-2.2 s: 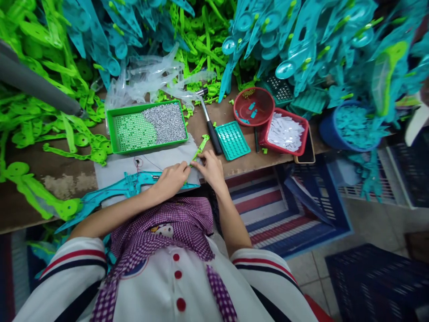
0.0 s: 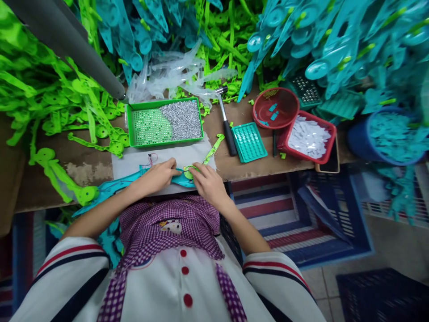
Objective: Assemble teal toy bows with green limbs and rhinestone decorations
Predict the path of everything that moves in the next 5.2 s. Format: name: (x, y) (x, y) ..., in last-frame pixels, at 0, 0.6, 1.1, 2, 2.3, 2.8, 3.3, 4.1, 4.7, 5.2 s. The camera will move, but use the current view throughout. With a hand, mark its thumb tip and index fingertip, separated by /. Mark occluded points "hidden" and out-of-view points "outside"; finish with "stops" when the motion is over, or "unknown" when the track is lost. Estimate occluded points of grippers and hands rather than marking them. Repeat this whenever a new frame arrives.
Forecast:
teal toy bow body: (134, 180) (131, 180) (141, 183) (143, 185) (146, 185) (138, 179) (141, 177) stops
clear plastic blade insert: hidden hidden hidden hidden hidden (201, 90) (199, 92) (212, 159) stops
left hand: (171, 172)/(182, 175) (167, 173)/(176, 175) (168, 167)/(174, 177) (169, 168)/(175, 174) (168, 170)/(175, 173) (161, 168)/(174, 169) (183, 171)/(190, 167) (197, 171)/(202, 164) (199, 168)/(203, 165) (201, 175)/(204, 162)
right hand: (192, 176)/(184, 168) (184, 179)/(177, 173) (184, 179)/(178, 173) (185, 180)/(178, 176) (185, 180)/(177, 174) (193, 106)/(189, 106) (205, 96)/(206, 95) (203, 169)/(209, 167) (200, 169)/(209, 167) (220, 156)/(222, 148)

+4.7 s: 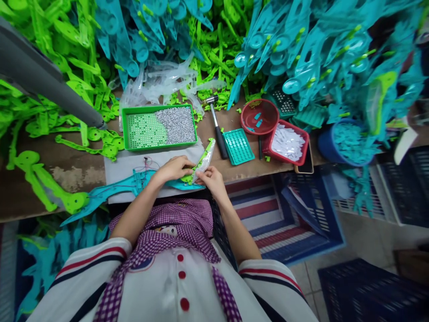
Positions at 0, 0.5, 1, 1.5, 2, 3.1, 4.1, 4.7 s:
left hand: (193, 171)/(198, 168) (196, 177)/(198, 165) (196, 178)/(198, 166) (196, 177)/(198, 167) (197, 177)/(198, 165) (195, 174)/(196, 164) (187, 177)/(191, 166) (167, 176)/(173, 169)
right hand: (195, 171)/(203, 170) (214, 159)/(215, 152) (210, 154)/(209, 144) (210, 152)/(207, 142) (213, 148)/(209, 143) (215, 149)/(208, 142) (210, 100)/(204, 98) (220, 65)/(215, 69)

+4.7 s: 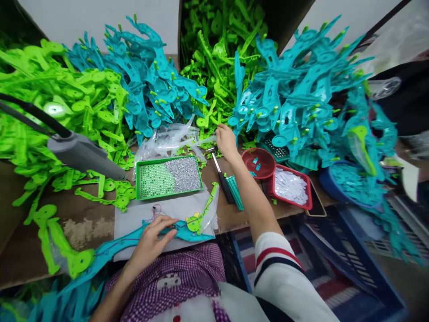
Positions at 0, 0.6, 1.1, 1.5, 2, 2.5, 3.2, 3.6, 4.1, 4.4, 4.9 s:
long green limb half with disc: (206, 140) (207, 165) (187, 197) (164, 197) (158, 198) (158, 198) (163, 166) (161, 147) (158, 145) (162, 146) (165, 144)
narrow green limb half: hidden hidden hidden hidden (203, 144) (208, 156) (197, 157) stops
green limb cover half: hidden hidden hidden hidden hidden hidden hidden (219, 131) (217, 130) (225, 140) (215, 179)
left hand: (174, 230)/(179, 221) (194, 184)/(192, 174) (176, 190)/(169, 188) (149, 200)/(139, 201) (145, 197)/(137, 196) (145, 199)/(138, 198) (167, 191)/(171, 177) (171, 166)/(171, 156) (166, 166)/(168, 157) (171, 163)/(172, 155) (192, 171)/(184, 144)
right hand: (217, 129)/(212, 129) (227, 174)/(226, 176) (235, 201)/(225, 199) (210, 154)/(208, 156) (202, 143)/(207, 147) (219, 175)/(217, 171) (220, 186)/(218, 180) (215, 166)/(213, 161) (217, 138)/(216, 140) (227, 156)/(223, 156) (226, 186)/(221, 182)

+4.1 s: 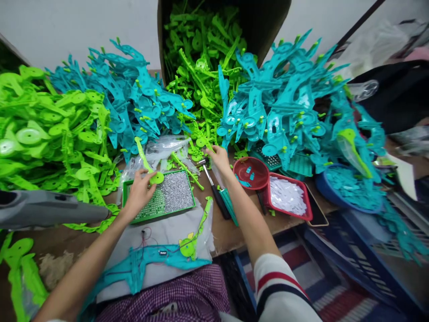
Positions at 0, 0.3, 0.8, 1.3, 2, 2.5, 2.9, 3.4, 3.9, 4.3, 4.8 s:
green limb cover half: (205, 142) (211, 154) (204, 196) (207, 232) (202, 226) (201, 227) (200, 227) (198, 229) (196, 230) stops
left hand: (153, 183)/(156, 174) (159, 179)/(160, 171) (179, 190)/(168, 162) (196, 262)/(195, 237) (196, 245)/(196, 235) (196, 248)/(195, 236) (194, 241)/(196, 236) (191, 240)/(194, 234) (197, 230)/(198, 226) (186, 243)/(189, 236) (184, 239)/(186, 238)
right hand: (205, 150)/(205, 152) (215, 170)/(212, 170) (216, 202)/(211, 199) (223, 212)/(224, 203) (212, 205)/(209, 198) (210, 206)/(206, 199) (208, 205)/(206, 199) (207, 208)/(203, 199) stops

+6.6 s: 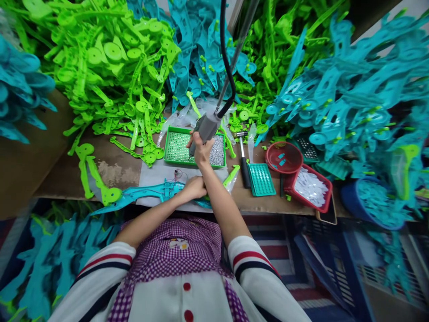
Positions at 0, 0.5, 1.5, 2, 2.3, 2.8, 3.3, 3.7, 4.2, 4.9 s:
green limb cover half: (229, 177) (229, 177) (223, 185) (223, 186) (224, 184) (225, 186) (232, 175) (233, 174) (223, 186) (221, 190)
gray hanging electric screwdriver: (206, 131) (212, 128) (281, 148) (278, 144) (276, 143) (296, 147) (215, 127) (227, 124) (288, 175) (275, 173)
right hand: (192, 129)/(188, 137) (200, 127)/(192, 132) (273, 149)/(260, 147) (271, 144)/(257, 146) (268, 144)/(254, 148) (269, 141)/(251, 137) (206, 127)/(198, 134) (220, 127)/(207, 127) (276, 178)/(252, 169) (263, 175)/(245, 168)

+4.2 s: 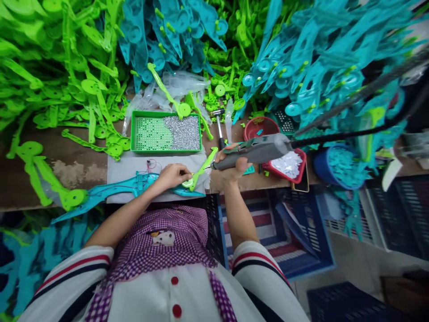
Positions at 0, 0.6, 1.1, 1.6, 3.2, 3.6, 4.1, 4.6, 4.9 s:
green limb cover half: (200, 171) (199, 175) (209, 157) (198, 174) (196, 174) (194, 177) (192, 180) (198, 172) (194, 178)
gray hanging electric screwdriver: (258, 151) (245, 150) (182, 100) hidden (226, 161) (220, 145) (220, 153) (219, 161) (219, 166)
right hand: (242, 157)/(222, 149) (229, 154)/(215, 149) (167, 105)/(163, 114) unknown

